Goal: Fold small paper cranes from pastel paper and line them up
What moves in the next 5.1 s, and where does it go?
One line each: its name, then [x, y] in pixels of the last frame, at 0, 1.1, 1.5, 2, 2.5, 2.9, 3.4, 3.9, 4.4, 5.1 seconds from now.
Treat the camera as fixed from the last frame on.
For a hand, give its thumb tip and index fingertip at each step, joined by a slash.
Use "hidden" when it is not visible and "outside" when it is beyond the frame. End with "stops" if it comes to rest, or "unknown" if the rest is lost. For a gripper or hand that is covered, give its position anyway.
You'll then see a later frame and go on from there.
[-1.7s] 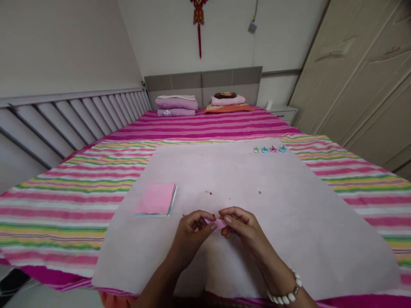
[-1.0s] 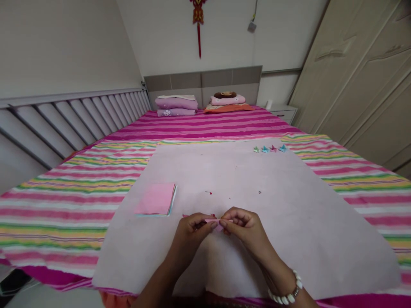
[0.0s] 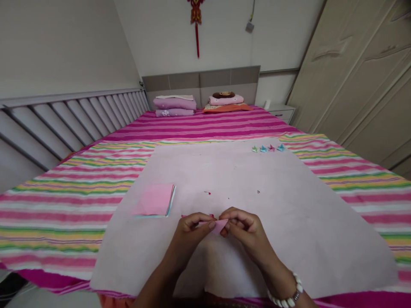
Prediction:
pink paper crane: [218, 226] [208, 227] [213, 223] [215, 225] [214, 222] [212, 216] [211, 215] [212, 217] stops
left hand: [216, 222]/[218, 224] [216, 226]/[219, 230] [216, 223]/[218, 225] [211, 219]/[209, 229] [208, 215]/[203, 227] [206, 212]/[210, 206] [208, 214]/[211, 207] [206, 214]/[211, 210] stops
right hand: [224, 224]/[222, 221] [220, 223]/[219, 223] [223, 217]/[222, 219] [221, 217]/[220, 221] [218, 218]/[216, 214] [218, 221]/[217, 221] [218, 223]/[217, 221] [217, 223]/[217, 222] [216, 223]/[215, 225] [215, 223]/[213, 226]

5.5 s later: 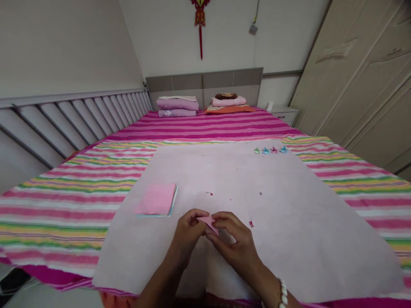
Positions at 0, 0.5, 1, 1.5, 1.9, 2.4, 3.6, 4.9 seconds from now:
pink paper crane: [209, 222] [213, 221] [220, 222] [215, 220] [215, 222] [214, 225] stops
left hand: [207, 224]/[209, 215] [213, 222]/[209, 214] [216, 232]/[225, 221] [214, 219]/[208, 206] [214, 217]/[217, 221] [213, 214]/[209, 228] [211, 217]/[211, 225] [215, 227]/[215, 223]
right hand: [212, 233]/[211, 228] [217, 225]/[211, 218] [220, 216]/[219, 219] [212, 230]/[215, 223] [210, 232]/[213, 229] [208, 227]/[211, 235] [215, 222]/[215, 217] [216, 226]/[215, 221]

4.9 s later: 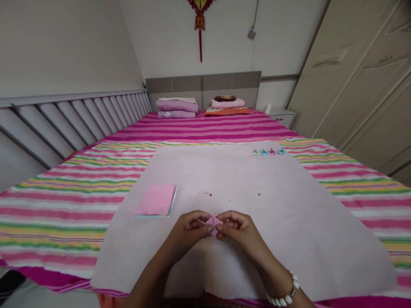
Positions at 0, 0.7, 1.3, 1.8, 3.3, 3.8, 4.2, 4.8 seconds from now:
pink paper crane: [214, 225] [216, 225] [215, 225] [215, 220] [214, 220] [214, 220] [214, 215] [217, 221]
left hand: [214, 226]/[214, 222] [216, 223]/[215, 220] [214, 220]/[215, 224] [217, 224]/[212, 218] [216, 221]/[215, 226] [213, 215]/[215, 228] stops
right hand: [215, 225]/[215, 221] [217, 223]/[219, 221] [219, 224]/[220, 224] [220, 224]/[218, 208] [215, 222]/[219, 224] [219, 216]/[219, 222] [219, 217]/[218, 217] [220, 219]/[221, 223]

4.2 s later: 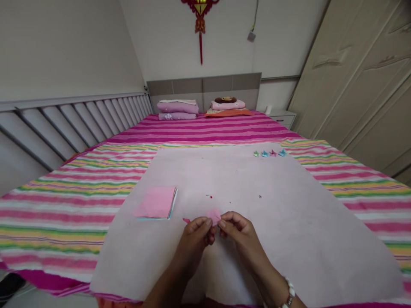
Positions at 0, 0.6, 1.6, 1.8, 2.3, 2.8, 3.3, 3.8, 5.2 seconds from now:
pink paper crane: [215, 218] [217, 224] [217, 230] [216, 231] [215, 226] [215, 227] [216, 230] [218, 229] [215, 231]
left hand: [214, 219]/[214, 229] [213, 220]/[218, 226] [214, 226]/[217, 227] [213, 226]/[216, 229] [222, 226]/[218, 228] [217, 225]/[218, 228] stops
right hand: [220, 221]/[219, 220] [221, 222]/[222, 227] [220, 226]/[219, 225] [220, 227]/[221, 227] [219, 224]/[217, 223] [219, 225]/[214, 221] [221, 226]/[216, 226] [222, 227]/[218, 219] [219, 224]/[219, 230]

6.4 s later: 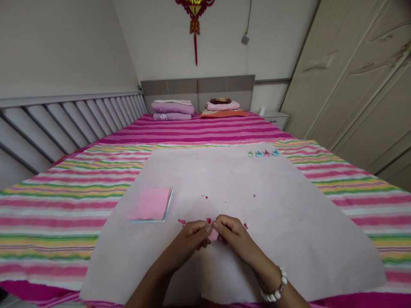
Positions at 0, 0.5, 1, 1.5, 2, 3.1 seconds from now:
pink paper crane: [213, 234] [212, 233] [217, 223] [214, 207] stops
left hand: [214, 225]/[209, 242] [211, 223]/[206, 240] [213, 224]/[215, 224] [211, 206]/[214, 208] stops
right hand: [213, 220]/[217, 238] [212, 221]/[220, 237] [217, 213]/[222, 227] [217, 206]/[215, 206] [217, 207]/[216, 209] [218, 205]/[218, 210]

